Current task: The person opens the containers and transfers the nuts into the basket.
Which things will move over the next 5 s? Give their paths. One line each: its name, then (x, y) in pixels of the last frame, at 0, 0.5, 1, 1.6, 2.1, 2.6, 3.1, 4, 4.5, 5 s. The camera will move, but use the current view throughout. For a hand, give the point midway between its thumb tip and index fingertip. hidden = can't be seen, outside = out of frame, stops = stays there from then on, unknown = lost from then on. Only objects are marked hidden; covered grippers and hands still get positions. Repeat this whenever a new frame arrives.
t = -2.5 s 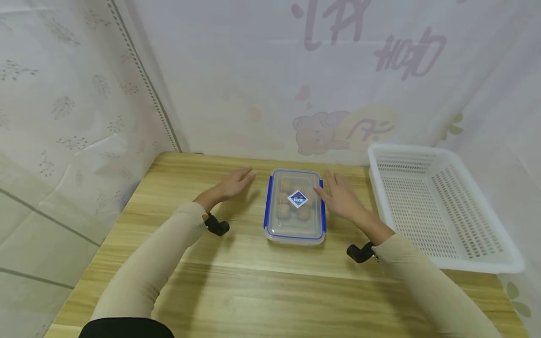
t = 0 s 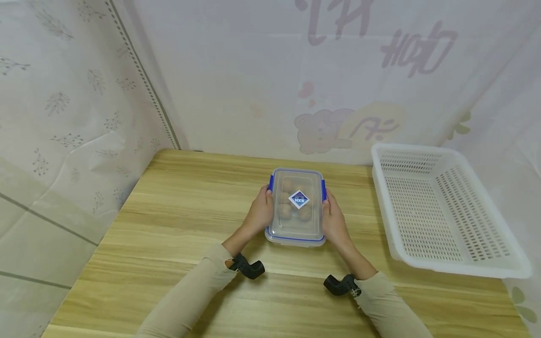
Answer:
left hand: (263, 187) (263, 187) (263, 188) (264, 187) (263, 189) (260, 192) (259, 189) (265, 201) (265, 200) (265, 192)
right hand: (320, 195) (325, 199) (322, 195) (310, 198) (310, 198) (310, 199) (310, 198) (314, 204) stops

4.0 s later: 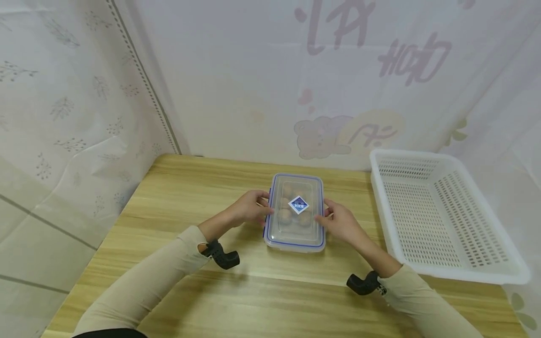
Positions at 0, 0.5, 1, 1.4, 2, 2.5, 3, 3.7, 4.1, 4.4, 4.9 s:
clear plastic lid with blue seal: (296, 210) (296, 209) (296, 205) (297, 194) (302, 172) (295, 179) (270, 190) (231, 199) (221, 201) (216, 205) (213, 209)
left hand: (265, 205) (265, 204) (265, 196) (264, 183) (261, 177) (262, 167) (239, 175) (202, 187) (192, 189) (186, 194) (184, 201)
right hand: (314, 208) (314, 208) (314, 204) (321, 187) (320, 192) (316, 179) (292, 179) (253, 189) (242, 193) (236, 197) (234, 206)

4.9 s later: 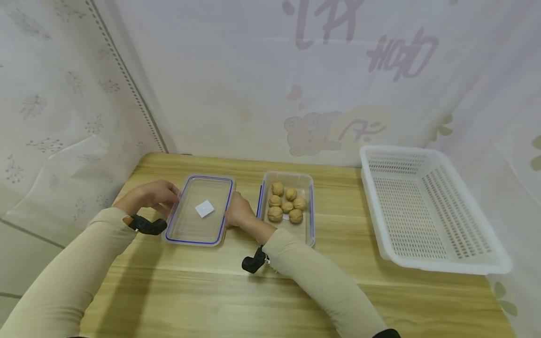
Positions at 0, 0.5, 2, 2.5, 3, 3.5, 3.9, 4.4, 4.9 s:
left hand: (171, 201) (171, 205) (215, 183) (241, 194) (253, 203) stops
right hand: (224, 206) (224, 207) (258, 187) (271, 185) (271, 183) (268, 189) (264, 190) stops

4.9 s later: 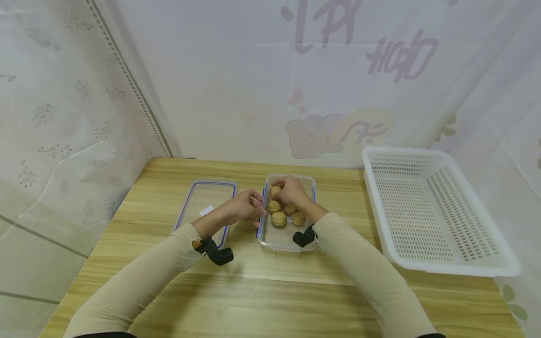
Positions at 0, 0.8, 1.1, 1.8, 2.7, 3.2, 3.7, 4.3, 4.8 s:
walnut: (276, 192) (282, 181) (291, 174) (350, 153) (390, 165) (383, 177) (379, 177) stops
right hand: (266, 192) (274, 180) (283, 173) (344, 151) (387, 163) (380, 177) (371, 178) (368, 176) (375, 167)

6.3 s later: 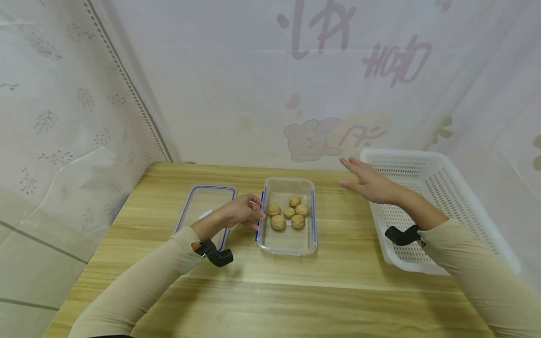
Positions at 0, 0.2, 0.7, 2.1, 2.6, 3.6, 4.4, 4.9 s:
walnut: (274, 210) (274, 210) (274, 210) (274, 210) (273, 210) (275, 205) (289, 193) (317, 175)
right hand: (335, 170) (324, 172) (297, 181) (267, 200) (265, 208) (265, 206) (279, 193) (307, 174)

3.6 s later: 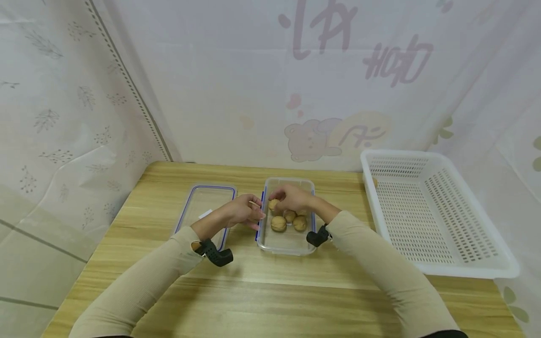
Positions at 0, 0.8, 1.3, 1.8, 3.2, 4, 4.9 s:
walnut: (275, 205) (289, 193) (317, 175) (348, 163) (390, 179) (383, 184) (383, 186)
right hand: (265, 206) (279, 192) (308, 174) (341, 159) (383, 177) (377, 181) (382, 171)

